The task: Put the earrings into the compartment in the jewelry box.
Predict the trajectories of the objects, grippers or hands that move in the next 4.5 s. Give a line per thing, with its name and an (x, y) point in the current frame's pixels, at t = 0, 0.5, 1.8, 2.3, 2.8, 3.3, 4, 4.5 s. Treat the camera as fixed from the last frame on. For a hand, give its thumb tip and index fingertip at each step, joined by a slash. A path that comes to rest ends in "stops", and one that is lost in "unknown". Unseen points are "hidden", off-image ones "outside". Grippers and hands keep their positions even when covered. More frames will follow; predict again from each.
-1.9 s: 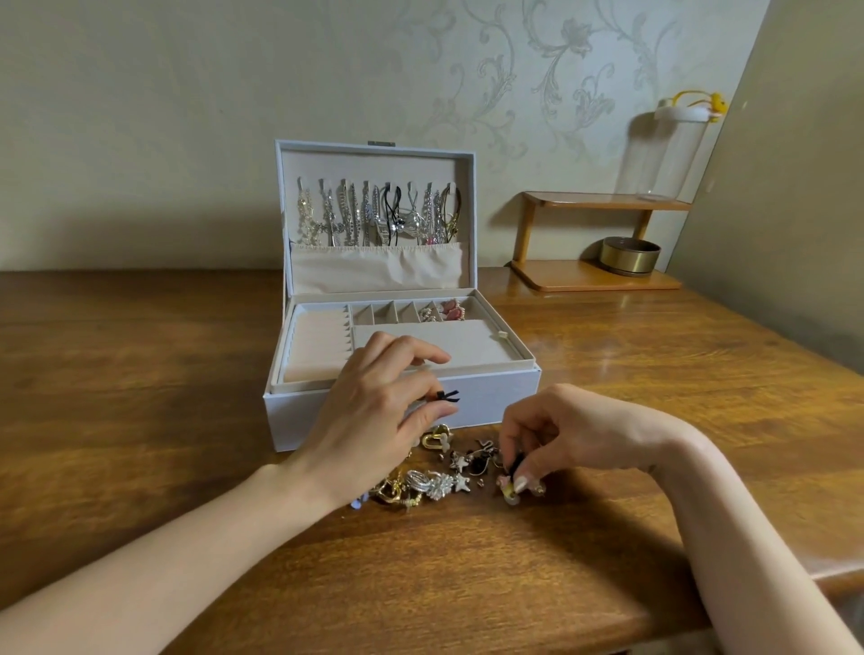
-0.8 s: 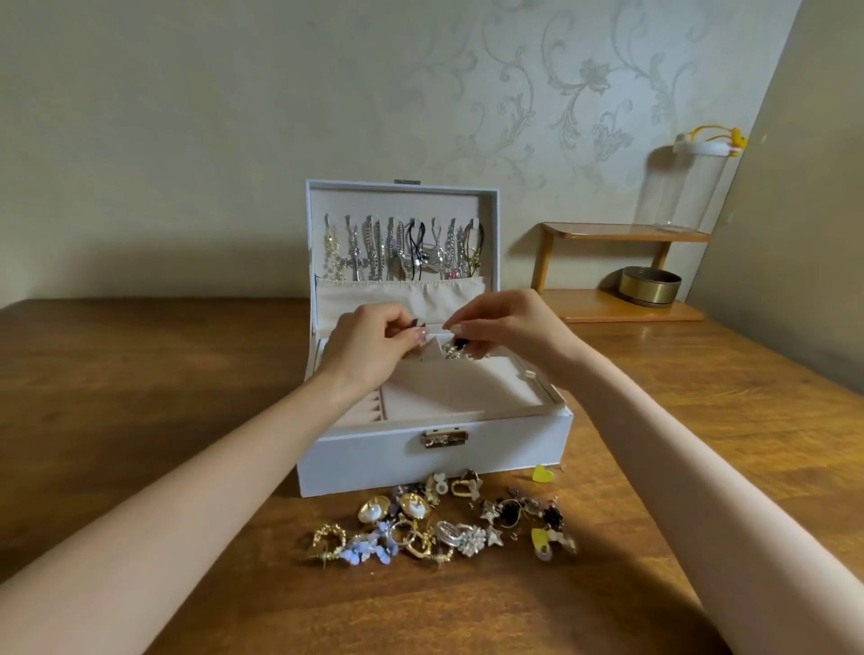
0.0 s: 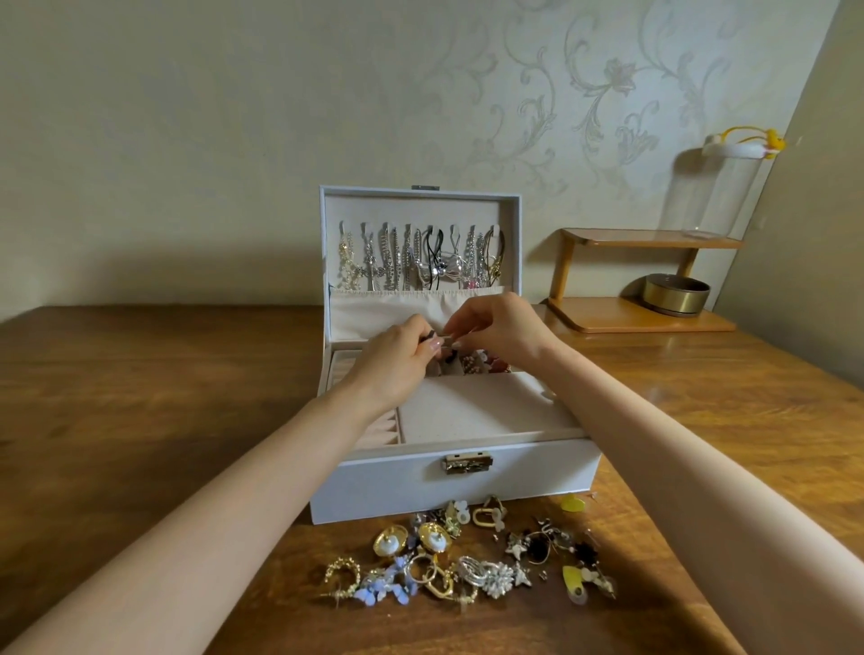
black bow earring: (431, 336) (433, 339) (438, 330) (434, 334) (448, 334) (452, 359) stops
left hand: (437, 335)/(431, 346) (442, 341)/(434, 353) (429, 327)/(428, 324) (426, 318)/(428, 326) (439, 335)/(442, 331) (443, 356)/(446, 356) (432, 340)/(450, 361) (432, 343)/(458, 359)
right hand: (459, 346)/(449, 333) (476, 345)/(455, 333) (446, 338)/(448, 326) (442, 346)/(446, 337) (466, 337)/(460, 332) (489, 349)/(459, 346) (478, 351)/(470, 359) (467, 362)/(462, 358)

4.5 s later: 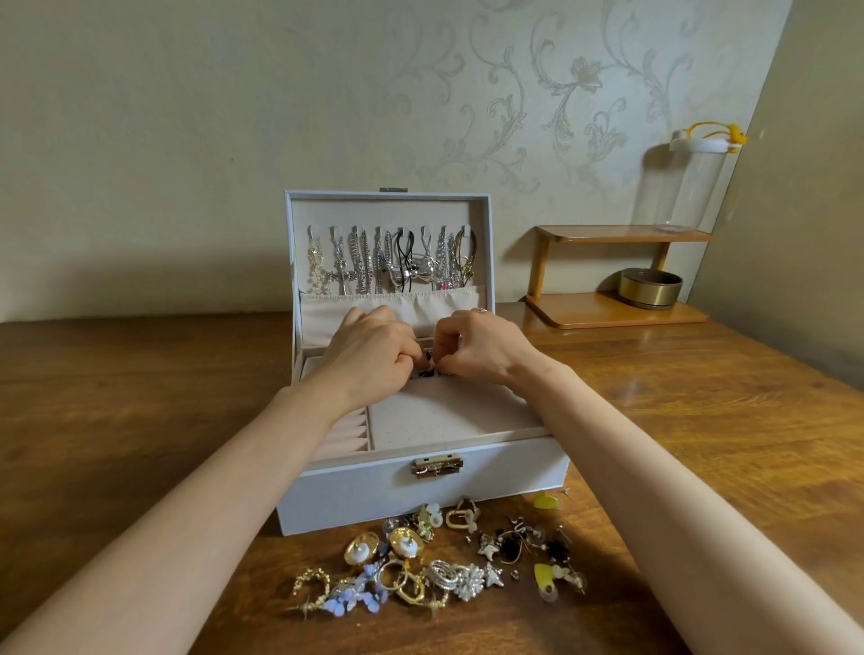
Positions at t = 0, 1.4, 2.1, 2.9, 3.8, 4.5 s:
silver ring: (441, 574) (441, 574) (433, 538) (390, 423) (371, 397) (342, 345)
crystal flower ring: (468, 581) (468, 581) (468, 581) (468, 581) (470, 580) (440, 406)
left hand: (405, 346)/(432, 361) (393, 568)/(367, 557) (434, 542)/(424, 488) (405, 451)/(392, 436) (387, 422)/(373, 412) (344, 348)/(336, 347)
right hand: (441, 363)/(435, 360) (417, 547)/(399, 528) (436, 548)/(430, 520) (391, 591)/(369, 561) (454, 576)/(450, 541) (441, 408)/(449, 406)

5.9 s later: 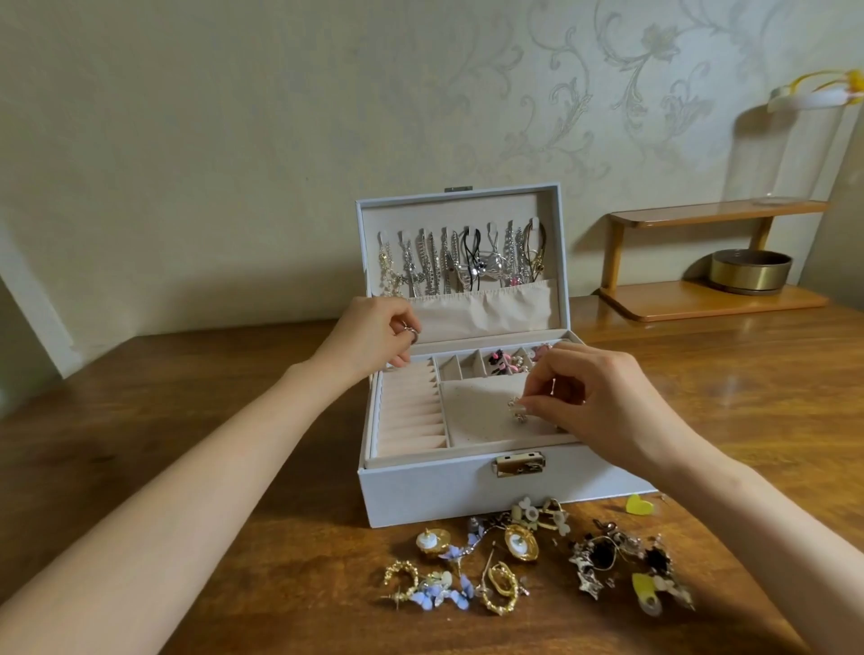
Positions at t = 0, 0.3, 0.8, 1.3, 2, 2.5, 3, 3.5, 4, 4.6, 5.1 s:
silver ring: (410, 334) (414, 357) (410, 367) hidden hidden hidden hidden hidden hidden hidden hidden
crystal flower ring: (518, 409) (519, 409) (518, 408) (533, 381) (407, 363) (409, 367) (404, 373) stops
small gold ring: hidden hidden hidden (554, 398) (541, 401) (540, 400) (544, 376) (522, 392) (517, 386) (409, 368) (412, 369)
left hand: (411, 331)/(418, 332) (418, 350)/(413, 349) (413, 358)/(406, 364) (530, 399)/(528, 367) (416, 366)/(419, 356) (415, 368)/(422, 357) (423, 323)/(438, 306) (522, 400)/(526, 373) (516, 395)/(526, 367) (416, 377)/(400, 375) (414, 374)/(401, 376)
right hand: (521, 404)/(525, 403) (521, 405)/(527, 404) (520, 402)/(526, 401) (527, 372)/(539, 376) (538, 406)/(528, 396) (537, 402)/(533, 396) (553, 372)/(539, 369) (527, 395)/(526, 385) (523, 396)/(537, 373) (521, 389)/(522, 387) (521, 393)/(521, 389)

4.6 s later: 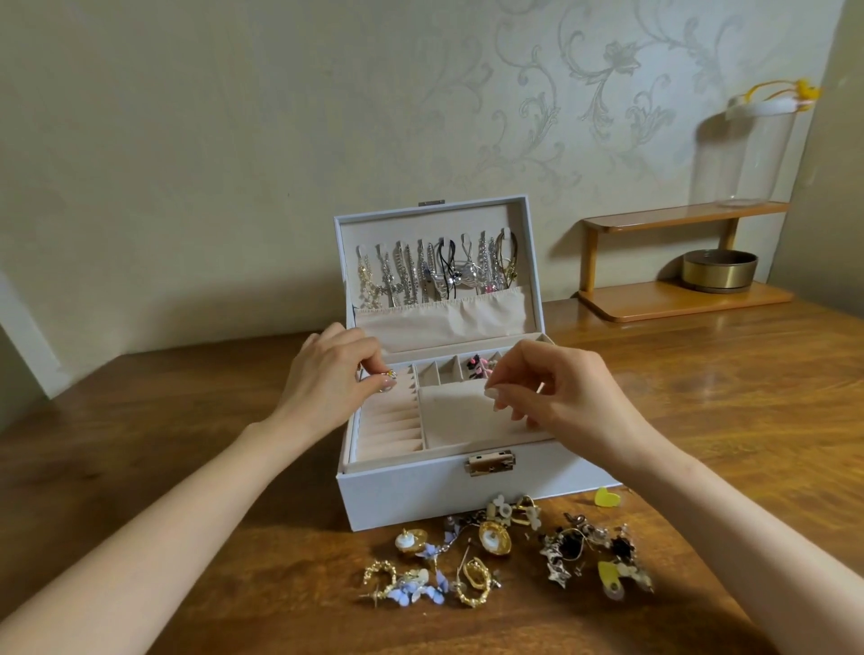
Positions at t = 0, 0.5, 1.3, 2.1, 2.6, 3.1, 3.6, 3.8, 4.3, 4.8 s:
white flower earring: (499, 509) (499, 509) (499, 509) (499, 509) (501, 493) (502, 476) (503, 458) (452, 384) (410, 392) (409, 389)
white flower earring: (531, 515) (531, 515) (531, 515) (531, 515) (531, 515) (531, 515) (531, 515) (531, 515) (531, 515) (485, 536)
twisted gold hoop earring: (473, 585) (473, 585) (473, 585) (473, 585) (466, 623) stops
left hand: (395, 384)/(379, 383) (394, 381)/(380, 383) (382, 381)/(384, 365) (505, 564)/(500, 546) (529, 542)/(539, 507) (566, 543)/(559, 516) (512, 467)/(507, 459) (458, 394)/(446, 384) (411, 390)/(419, 380) (408, 394)/(406, 382)
right hand: (492, 392)/(492, 389) (491, 395)/(491, 391) (493, 391)/(489, 389) (481, 409)/(476, 409) (479, 407)/(479, 409) (479, 407)/(477, 409) (493, 389)/(491, 386) (499, 372)/(500, 371) (510, 502)/(458, 503) (484, 526)/(463, 505)

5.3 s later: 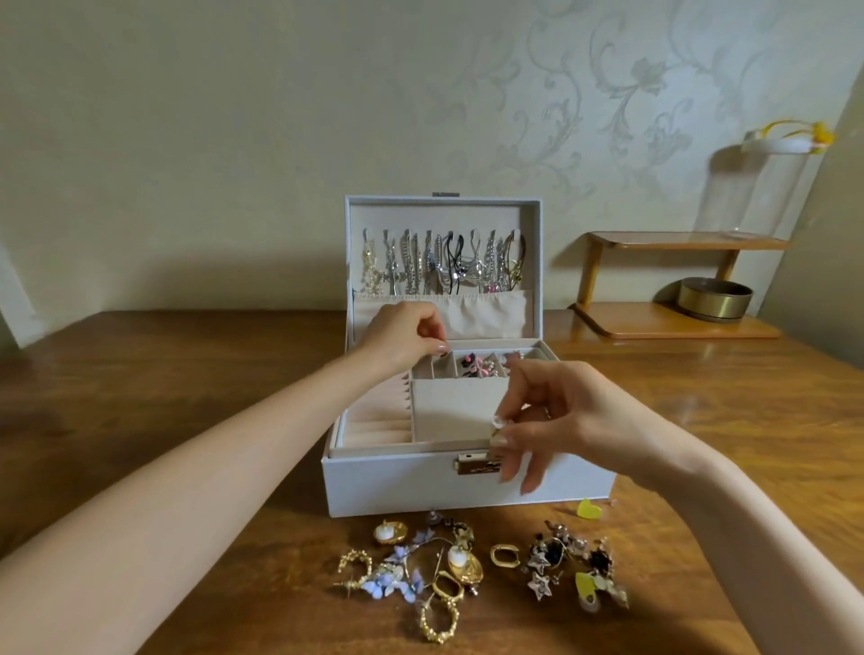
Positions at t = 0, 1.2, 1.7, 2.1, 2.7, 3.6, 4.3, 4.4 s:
white flower earring: (443, 350) (449, 358) (456, 364) hidden hidden hidden hidden hidden
white flower earring: (499, 428) (526, 370) (489, 357) (453, 361) (459, 344) (453, 326) (458, 334) (457, 334)
left hand: (447, 350)/(446, 343) (448, 353)/(458, 343) (448, 368)/(461, 360) (454, 368)/(456, 347) (457, 351)/(458, 338) (447, 329)/(448, 319) (457, 335)/(458, 319) (456, 335)/(458, 316)
right hand: (496, 439)/(508, 428) (524, 379)/(519, 368) (501, 371)/(485, 354) (473, 359)/(454, 355) (468, 350)/(468, 335) (455, 343)/(458, 322) (458, 340)/(459, 322) (465, 341)/(458, 321)

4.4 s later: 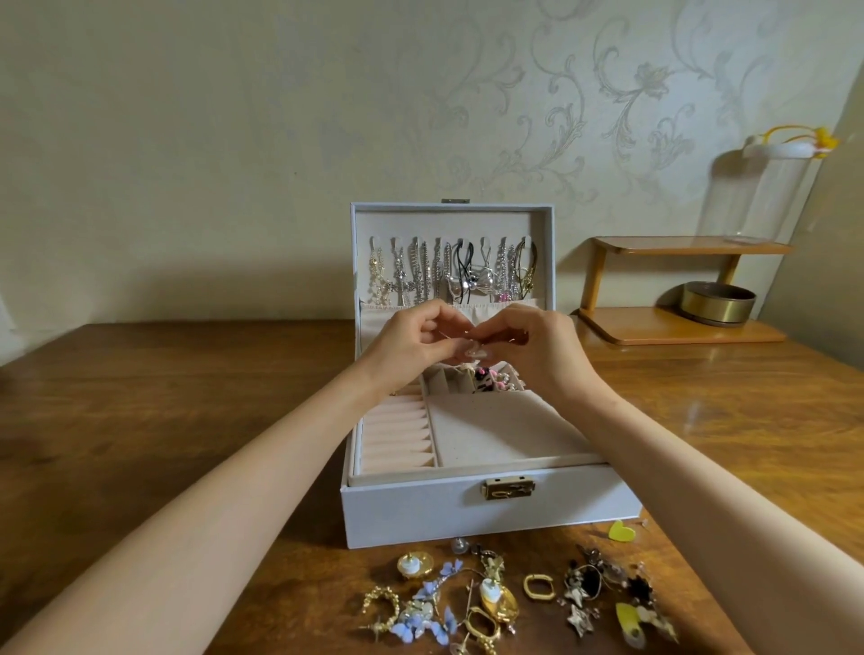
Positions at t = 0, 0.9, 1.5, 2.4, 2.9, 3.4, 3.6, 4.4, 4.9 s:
white flower earring: (474, 348) (475, 350) (472, 351) (474, 358) (472, 377) (470, 385) stops
twisted gold hoop earring: (381, 604) (381, 604) (381, 604) (381, 604) (381, 604) (381, 604) (381, 604) (383, 609) (408, 522)
twisted gold hoop earring: (476, 654) (476, 654) (476, 654) (476, 654) (476, 654) (476, 654) (476, 654) outside (454, 523)
left hand: (470, 348)/(471, 328) (465, 348)/(473, 336) (467, 345)/(466, 336) (472, 365)/(475, 349) (458, 378)/(472, 361) (426, 334)/(449, 328) (428, 345)/(452, 341) (414, 637)/(402, 599) (425, 536)/(415, 530)
right hand: (480, 355)/(472, 333) (480, 358)/(480, 348) (466, 350)/(476, 347) (476, 356)/(479, 354) (474, 374)/(473, 370) (499, 326)/(493, 328) (492, 344)/(484, 344) outside/(439, 651) (466, 549)/(460, 537)

